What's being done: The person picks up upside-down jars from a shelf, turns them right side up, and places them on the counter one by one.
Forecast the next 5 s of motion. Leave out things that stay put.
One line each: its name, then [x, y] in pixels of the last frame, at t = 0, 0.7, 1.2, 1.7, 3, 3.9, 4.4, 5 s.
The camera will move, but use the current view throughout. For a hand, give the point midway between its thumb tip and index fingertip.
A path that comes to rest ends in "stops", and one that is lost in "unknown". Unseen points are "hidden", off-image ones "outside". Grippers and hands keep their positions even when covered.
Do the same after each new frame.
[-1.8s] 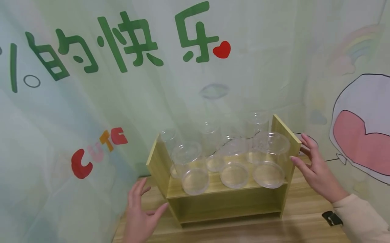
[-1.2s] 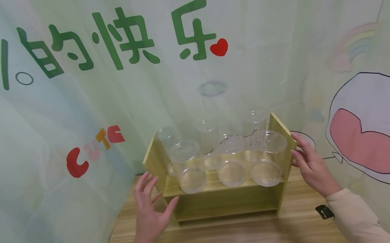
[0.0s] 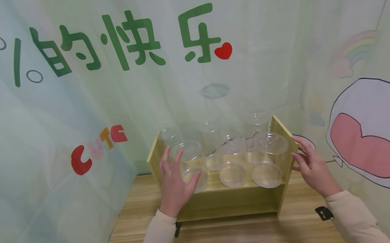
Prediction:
wide clear plastic jar with lid: [190, 166] [191, 166] [190, 166] [190, 167] [190, 176] [193, 183] [195, 187] [197, 189]
left hand: [185, 161] [187, 159] [186, 160] [185, 162] [178, 172] [178, 180] [177, 184] [178, 187]
right hand: [283, 146] [283, 145] [283, 145] [283, 146] [284, 144] [287, 148] [298, 159] [301, 171]

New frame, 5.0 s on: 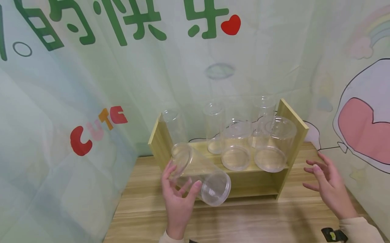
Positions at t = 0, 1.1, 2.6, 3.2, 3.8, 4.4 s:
wide clear plastic jar with lid: [200, 174] [207, 186] [218, 198] [221, 201] [224, 204] [227, 204]
left hand: [181, 172] [182, 180] [192, 189] [195, 194] [199, 197] [200, 198]
right hand: [306, 158] [282, 184] [257, 198] [250, 199] [246, 201] [242, 206]

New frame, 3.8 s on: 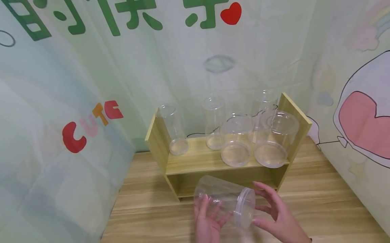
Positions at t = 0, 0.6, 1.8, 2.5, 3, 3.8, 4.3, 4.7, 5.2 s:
wide clear plastic jar with lid: [224, 201] [227, 201] [231, 201] [235, 198] [242, 195] [248, 197] [253, 201] [255, 204] [259, 206]
left hand: [198, 194] [199, 195] [205, 198] [211, 196] [208, 195] [195, 187] [183, 181] [173, 175] [151, 163]
right hand: [246, 199] [243, 203] [234, 209] [237, 203] [244, 199] [247, 200] [248, 201] [248, 202] [252, 204]

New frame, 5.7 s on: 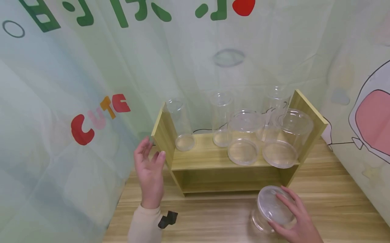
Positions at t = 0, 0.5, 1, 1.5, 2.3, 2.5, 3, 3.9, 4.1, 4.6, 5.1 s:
wide clear plastic jar with lid: [273, 209] [282, 207] [287, 208] [283, 208] [283, 210] [280, 218] stops
left hand: [150, 145] [153, 138] [154, 137] [153, 137] [152, 138] [153, 138] [155, 139] stops
right hand: [263, 207] [269, 208] [272, 208] [271, 209] [272, 208] [272, 202] [279, 185] [260, 152] [248, 146] [235, 139] [230, 137]

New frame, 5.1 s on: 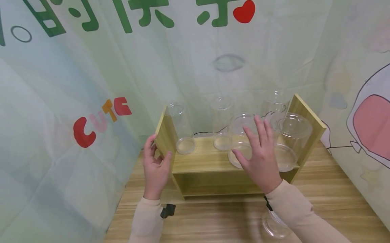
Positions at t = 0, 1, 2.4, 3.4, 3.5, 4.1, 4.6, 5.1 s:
wide clear plastic jar with lid: [245, 141] [244, 142] [246, 148] [246, 162] [246, 162] [244, 167] [242, 172] [243, 175]
right hand: [232, 139] [230, 141] [240, 153] [248, 161] [248, 161] [251, 164] [252, 167] [257, 167]

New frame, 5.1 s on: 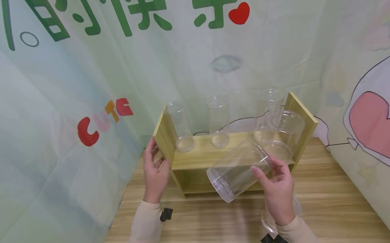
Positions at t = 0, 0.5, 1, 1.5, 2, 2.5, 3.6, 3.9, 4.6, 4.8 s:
wide clear plastic jar with lid: [239, 171] [241, 177] [239, 185] [238, 189] [236, 195] [235, 196] [233, 198] [233, 199] [230, 201] [229, 203]
left hand: [155, 147] [158, 155] [161, 159] [163, 166] [173, 179] [191, 197] [219, 215] stops
right hand: [252, 162] [254, 168] [252, 175] [251, 177] [249, 180] [248, 181] [246, 184] [246, 185] stops

